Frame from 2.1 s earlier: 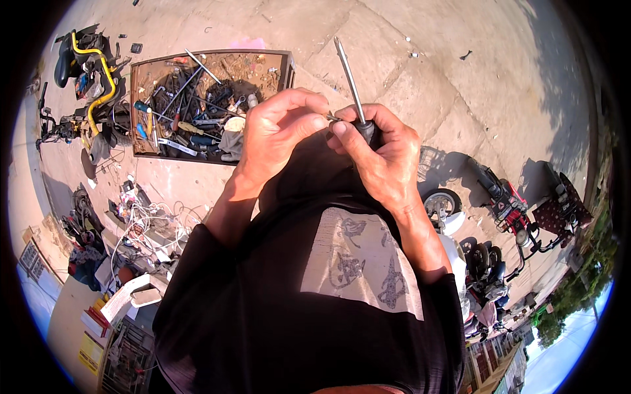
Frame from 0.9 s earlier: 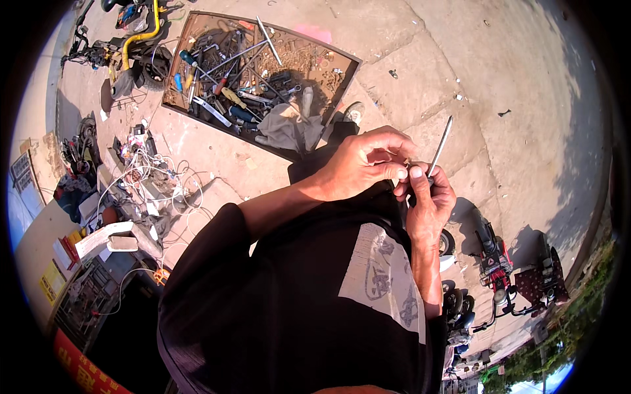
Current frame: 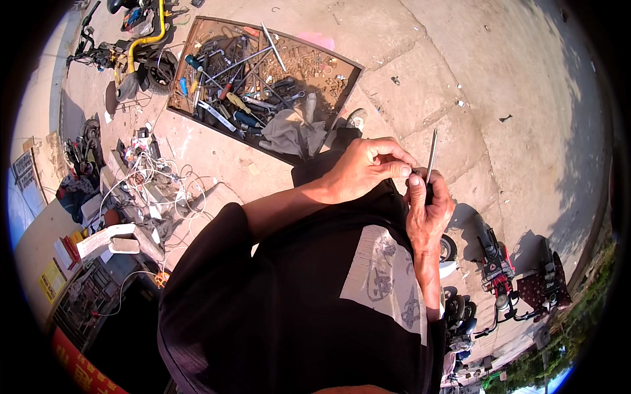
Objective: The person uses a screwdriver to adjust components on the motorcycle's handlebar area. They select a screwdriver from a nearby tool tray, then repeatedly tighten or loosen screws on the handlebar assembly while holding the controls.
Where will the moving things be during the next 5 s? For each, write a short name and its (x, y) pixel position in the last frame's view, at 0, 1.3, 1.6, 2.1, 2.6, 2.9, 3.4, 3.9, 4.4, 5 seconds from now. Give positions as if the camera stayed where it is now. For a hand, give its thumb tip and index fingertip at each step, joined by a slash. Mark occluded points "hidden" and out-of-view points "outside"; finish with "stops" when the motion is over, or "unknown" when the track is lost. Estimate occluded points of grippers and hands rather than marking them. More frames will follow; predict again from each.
black-handled screwdriver: (430, 170) (420, 184) (428, 189) (423, 185) (416, 190) (415, 190) (419, 187) (431, 193) (434, 191) (440, 180)
small metal screw: (412, 171) hidden (412, 190) (409, 191) (407, 192) (410, 192) (415, 192) (420, 191) (421, 184) (423, 174)
left hand: (406, 173)/(411, 167) (408, 196)/(414, 190) (406, 192)/(407, 185) (404, 198)/(407, 192) (401, 196)/(403, 191) (401, 198)/(404, 193) (406, 194)/(408, 190) (411, 193)/(416, 187) (419, 198)/(425, 193) (418, 174)/(423, 167)
right hand: (413, 175)/(414, 178) (424, 187)/(407, 198) (419, 192)/(415, 196) (420, 189)/(406, 206) (409, 195)/(414, 190) (410, 197)/(412, 200) (413, 195)/(423, 188) (419, 196)/(420, 195) (433, 196)/(419, 207) (440, 184)/(425, 180)

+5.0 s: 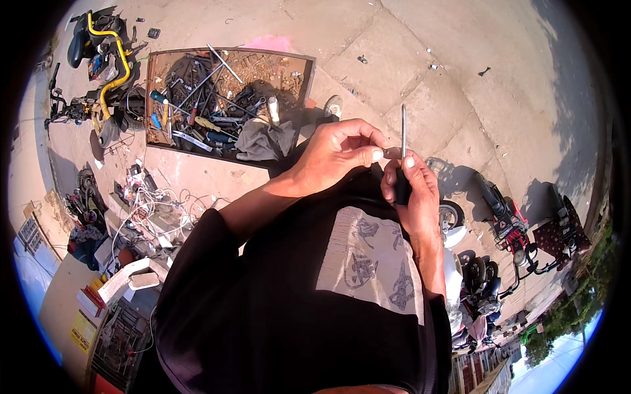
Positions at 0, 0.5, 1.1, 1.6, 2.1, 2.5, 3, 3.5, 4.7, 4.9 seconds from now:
black-handled screwdriver: (403, 156) (402, 151) (399, 154) (402, 162) (402, 159) (414, 178) (393, 213) (352, 249) (201, 290) (177, 278)
small metal screw: (384, 154) (371, 104) (364, 108) (362, 114) (358, 121) (373, 140) (355, 200) (312, 245) (195, 298) (172, 284)
left hand: (378, 155)/(382, 146) (362, 105)/(371, 99) (354, 106)/(363, 99) (356, 113)/(363, 105) (353, 124)/(359, 117) (367, 142)/(372, 134) (351, 205)/(354, 195) (310, 250)/(311, 241) (194, 300)/(193, 295) (171, 287)/(170, 282)
right hand: (403, 160)/(388, 159) (407, 179)/(418, 155) (408, 184)/(416, 164) (409, 185)/(421, 164) (432, 177)/(432, 163) (436, 191)/(433, 183) (420, 223)/(419, 209) (377, 251)/(370, 242) (198, 288)/(199, 281) (173, 275)/(172, 267)

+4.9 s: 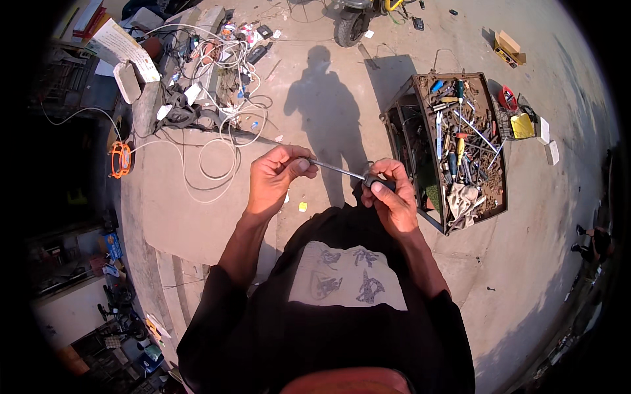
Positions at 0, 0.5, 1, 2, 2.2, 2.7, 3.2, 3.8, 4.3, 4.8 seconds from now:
black-handled screwdriver: (353, 175) (336, 91) (283, 28) outside outside outside outside outside outside outside
small metal screw: (310, 161) (294, 81) (250, 27) outside outside outside outside outside outside outside
left hand: (305, 159)/(308, 154) (290, 80)/(293, 78) (246, 27)/(250, 26) outside outside outside outside outside outside outside
right hand: (378, 175)/(374, 164) (361, 83)/(356, 82) (296, 27)/(299, 24) outside outside outside outside outside outside outside

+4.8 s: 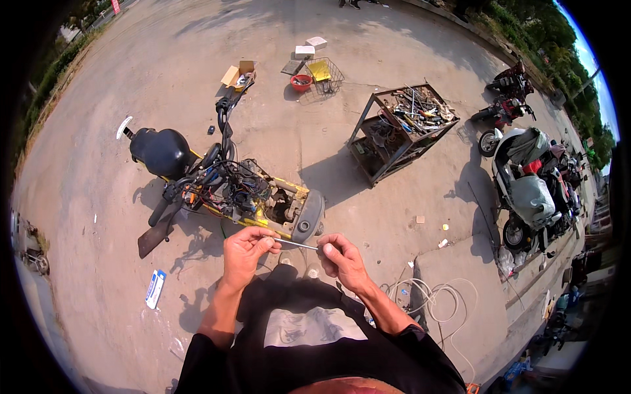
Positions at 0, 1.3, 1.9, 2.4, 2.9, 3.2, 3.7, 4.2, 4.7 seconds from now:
black-handled screwdriver: (309, 247) (226, 227) (229, 223) (210, 205) (202, 209) (206, 220) (201, 217) (201, 213) (200, 212)
small metal screw: (274, 239) (196, 217) (201, 215) (185, 193) (179, 194) (183, 203) (186, 202) (183, 195) (181, 194)
left hand: (271, 239)/(273, 233) (195, 219)/(199, 213) (199, 215)/(201, 209) (183, 193)/(187, 187) (177, 195)/(181, 191) (181, 202)/(185, 199) (183, 202)/(182, 198) stops
right hand: (327, 244)/(323, 246) (236, 229)/(239, 229) (246, 220)/(243, 227) (221, 202)/(221, 205) (209, 213)/(213, 212) (216, 218)/(213, 220) (205, 223)/(208, 221) (207, 218)/(207, 218) (206, 216)/(206, 217)

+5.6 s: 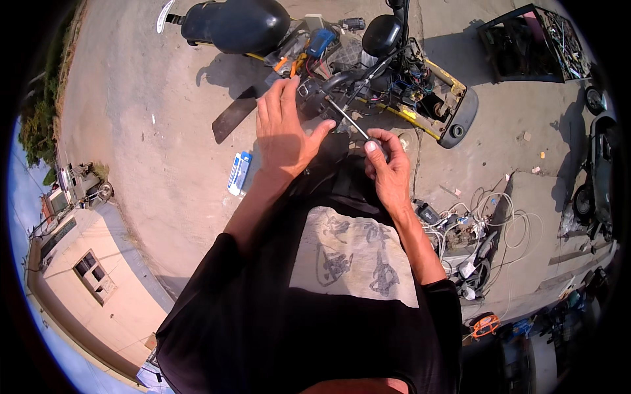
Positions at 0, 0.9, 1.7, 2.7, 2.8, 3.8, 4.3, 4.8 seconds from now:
small metal screw: (327, 98) (340, 102) (330, 98) (326, 96) stops
left hand: (327, 121)/(301, 80) (334, 113)/(322, 78) (327, 110)/(315, 76) (327, 108)/(314, 76) (326, 108)/(314, 77) (317, 96)/(320, 77) (317, 93)/(323, 81) (312, 88)/(325, 86)
right hand: (369, 144)/(368, 137) (387, 141)/(385, 142) (379, 140)/(369, 135) (381, 134)/(369, 130) (384, 133)/(371, 129) (364, 150)/(370, 130) (367, 147)/(370, 129) (359, 147)/(363, 134)

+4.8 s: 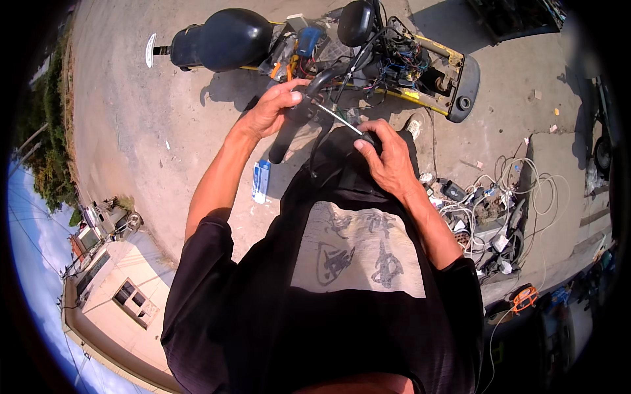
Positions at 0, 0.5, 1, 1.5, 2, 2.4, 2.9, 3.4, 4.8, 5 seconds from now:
left hand: (300, 93)/(315, 87) (304, 90)/(318, 88) (304, 90)/(319, 87) (303, 80)/(321, 92) (304, 83)/(320, 91) (298, 104)/(320, 87) (319, 132)/(319, 81) (317, 126)/(313, 81) stops
right hand: (359, 142)/(361, 128) (354, 136)/(357, 130) (353, 128)/(352, 147) (350, 128)/(349, 145) (351, 132)/(358, 129) (350, 132)/(352, 126) (355, 138)/(355, 126) (355, 128)/(357, 126) (350, 123)/(363, 133) (347, 120)/(365, 139)

